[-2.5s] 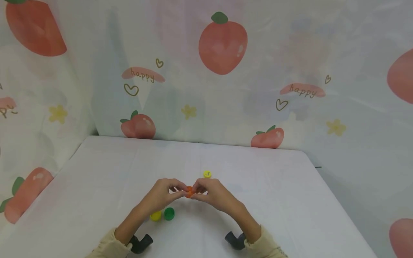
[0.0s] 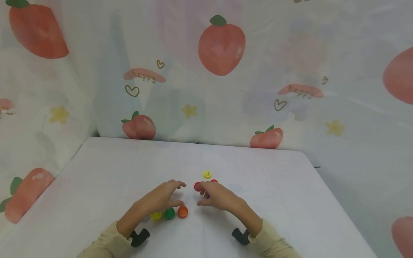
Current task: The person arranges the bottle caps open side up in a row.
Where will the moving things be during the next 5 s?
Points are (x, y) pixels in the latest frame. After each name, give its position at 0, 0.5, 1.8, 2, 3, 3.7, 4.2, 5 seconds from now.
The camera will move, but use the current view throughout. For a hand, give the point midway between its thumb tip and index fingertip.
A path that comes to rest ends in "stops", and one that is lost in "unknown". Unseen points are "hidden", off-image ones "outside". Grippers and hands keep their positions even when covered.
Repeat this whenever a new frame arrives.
left hand: (193, 195) (199, 168) (212, 172) (213, 173) (213, 171) (211, 171) (210, 175) (208, 179)
right hand: (204, 196) (220, 171) (217, 172) (218, 173) (217, 172) (213, 174) (213, 176) (210, 180)

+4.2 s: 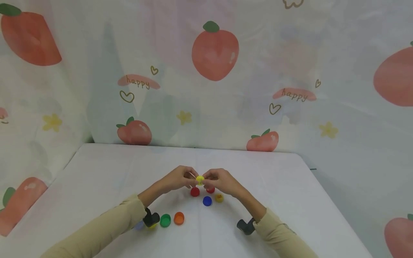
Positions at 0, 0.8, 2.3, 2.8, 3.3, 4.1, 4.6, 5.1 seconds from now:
light yellow bottle cap: (200, 179) (196, 184) (191, 216) stops
red bottle cap: (195, 192) (195, 192) (195, 192) (195, 192) (195, 192) (195, 190) (194, 189) (194, 182)
left hand: (206, 180) (203, 184) (197, 215) (197, 205) (196, 187) (199, 190) (200, 189) (201, 181)
right hand: (209, 181) (205, 185) (199, 217) (202, 211) (208, 186) (204, 190) (203, 190) (202, 183)

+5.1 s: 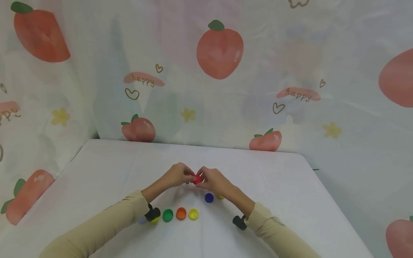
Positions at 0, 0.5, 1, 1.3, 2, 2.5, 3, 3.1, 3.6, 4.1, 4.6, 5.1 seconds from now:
red bottle cap: (197, 179) (199, 175) (202, 180) (203, 182) (205, 194) (205, 206) (205, 212) stops
left hand: (203, 179) (206, 174) (206, 179) (208, 181) (212, 190) (212, 203) (213, 211) (213, 211) (211, 207) (210, 186) (214, 183) (217, 184)
right hand: (204, 181) (208, 175) (211, 178) (212, 182) (212, 195) (213, 208) (213, 213) (212, 214) (215, 211) (225, 184) stops

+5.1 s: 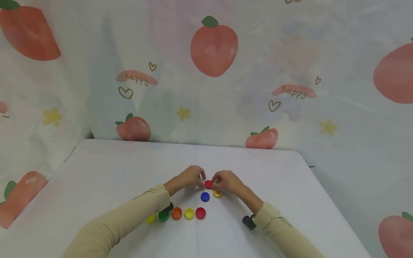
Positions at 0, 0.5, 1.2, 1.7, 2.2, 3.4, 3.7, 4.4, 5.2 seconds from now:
red bottle cap: (208, 184) (207, 183) (204, 174) (201, 169) (205, 178) (212, 210) (213, 212) stops
left hand: (213, 183) (212, 183) (209, 173) (208, 170) (209, 178) (219, 206) (219, 210) (214, 196) (209, 195)
right hand: (219, 184) (217, 184) (212, 176) (211, 170) (213, 180) (219, 209) (220, 212) (220, 206) (215, 196)

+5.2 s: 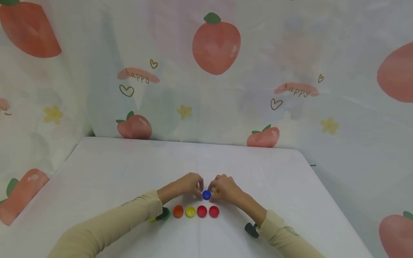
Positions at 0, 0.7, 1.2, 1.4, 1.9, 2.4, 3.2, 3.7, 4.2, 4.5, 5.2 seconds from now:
dark blue bottle cap: (206, 194) (206, 188) (205, 174) (206, 170) (212, 170) (218, 186) (225, 208) stops
golden yellow bottle cap: (219, 192) (219, 192) (219, 192) (219, 192) (219, 192) (219, 192) (219, 192) (219, 192) (219, 192) (219, 192) (214, 181)
left hand: (210, 194) (211, 188) (211, 173) (212, 169) (216, 169) (222, 184) (228, 206) (228, 208) (225, 189) (221, 190) (219, 179)
right hand: (216, 194) (214, 189) (213, 176) (215, 171) (220, 171) (226, 186) (233, 208) (233, 210) (232, 202) (229, 191) (222, 182)

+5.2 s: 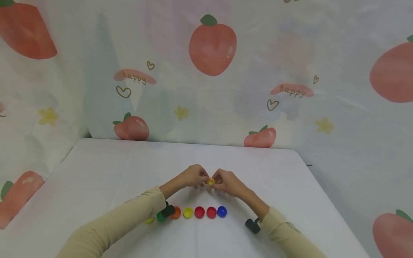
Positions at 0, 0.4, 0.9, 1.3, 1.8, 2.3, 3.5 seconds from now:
golden yellow bottle cap: (211, 182) (207, 162) (213, 159) (223, 174) (233, 199) (233, 209) (233, 213)
left hand: (216, 179) (214, 163) (217, 160) (226, 175) (237, 198) (235, 211) (183, 169)
right hand: (220, 183) (216, 164) (220, 162) (231, 176) (241, 200) (240, 209) (255, 193)

